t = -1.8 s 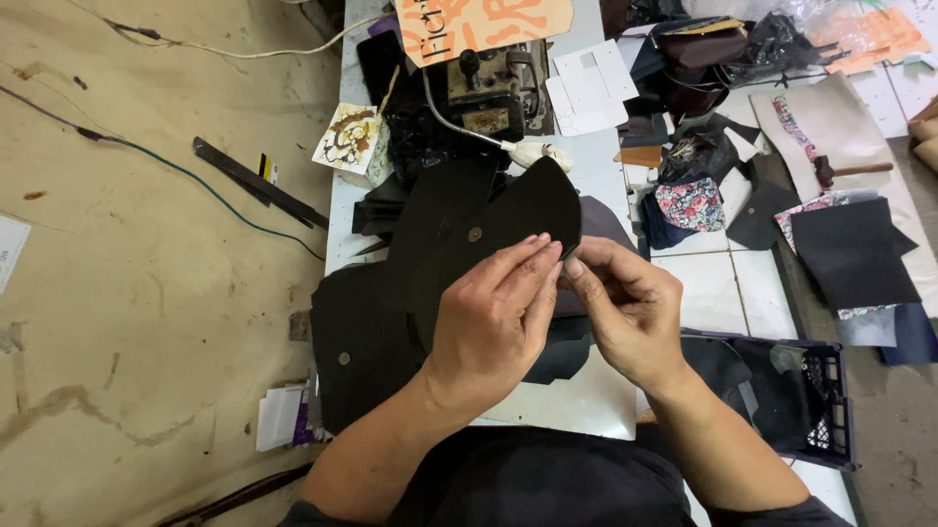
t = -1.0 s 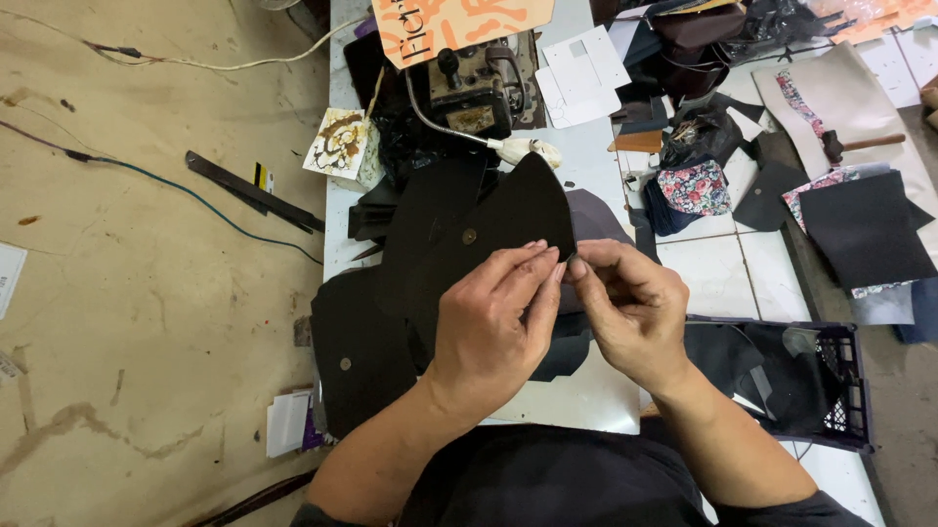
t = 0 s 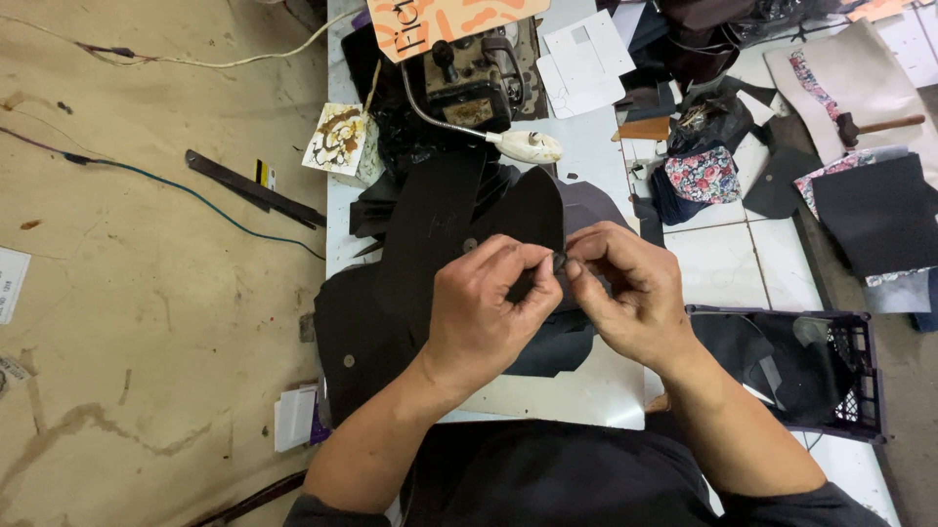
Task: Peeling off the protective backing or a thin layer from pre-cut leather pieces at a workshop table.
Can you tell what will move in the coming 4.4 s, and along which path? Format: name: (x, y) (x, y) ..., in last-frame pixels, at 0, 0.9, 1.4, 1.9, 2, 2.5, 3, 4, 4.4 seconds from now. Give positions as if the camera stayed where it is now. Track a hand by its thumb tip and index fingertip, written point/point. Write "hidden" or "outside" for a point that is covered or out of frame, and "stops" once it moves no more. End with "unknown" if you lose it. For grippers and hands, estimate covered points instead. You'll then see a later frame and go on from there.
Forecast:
black leather piece with metal snap: (498, 242) (495, 253) (468, 240) (497, 267) (497, 262) (488, 276) (514, 239) (470, 270) (462, 251)
dark leather piece with white strip: hidden hidden (578, 258) (574, 272) (573, 274) (569, 287) (565, 284) (585, 275) (594, 283)
left hand: (546, 264)/(549, 260) (551, 283)/(555, 275) (529, 279)/(536, 281) (620, 330)/(576, 255) (607, 309)/(573, 256) (456, 250)/(464, 262) (530, 291)/(499, 226) (442, 240)/(467, 239) (538, 282)/(532, 252)
right hand: (573, 261)/(565, 269) (568, 284)/(566, 301) (600, 270)/(580, 257) (606, 270)/(601, 270) (611, 272)/(607, 266) (613, 257)/(596, 262) (576, 294)/(567, 265) (650, 244)/(637, 258) (632, 285)/(617, 276)

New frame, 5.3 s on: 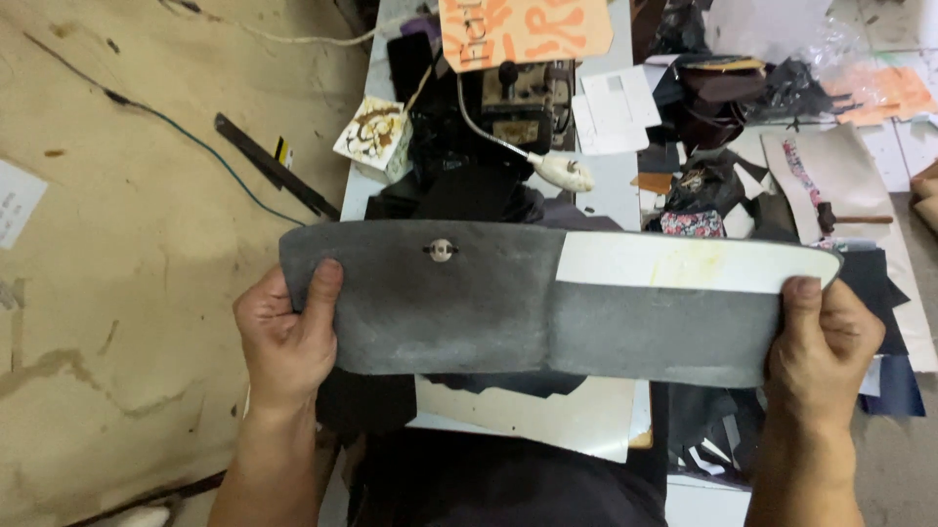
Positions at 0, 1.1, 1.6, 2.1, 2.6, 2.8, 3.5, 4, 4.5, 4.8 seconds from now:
black leather piece with metal snap: (418, 297) (480, 410) (297, 372) (355, 348) (349, 337) (351, 332) (355, 339) (282, 287) (364, 337) (364, 337)
dark leather piece with white strip: (682, 307) (765, 309) (782, 315) (795, 320) (716, 325) (719, 312) (720, 261) hidden hidden hidden
left hand: (330, 267)/(342, 274) (459, 333)/(462, 330) (221, 299)/(216, 290) (350, 295)/(307, 270) (411, 367)/(331, 304) (411, 365)/(330, 301) (372, 338)/(281, 295) (250, 329)/(233, 312) (383, 382)/(308, 321) (386, 363)/(295, 312)
right hand: (807, 274)/(782, 300) (895, 312)/(897, 300) unknown

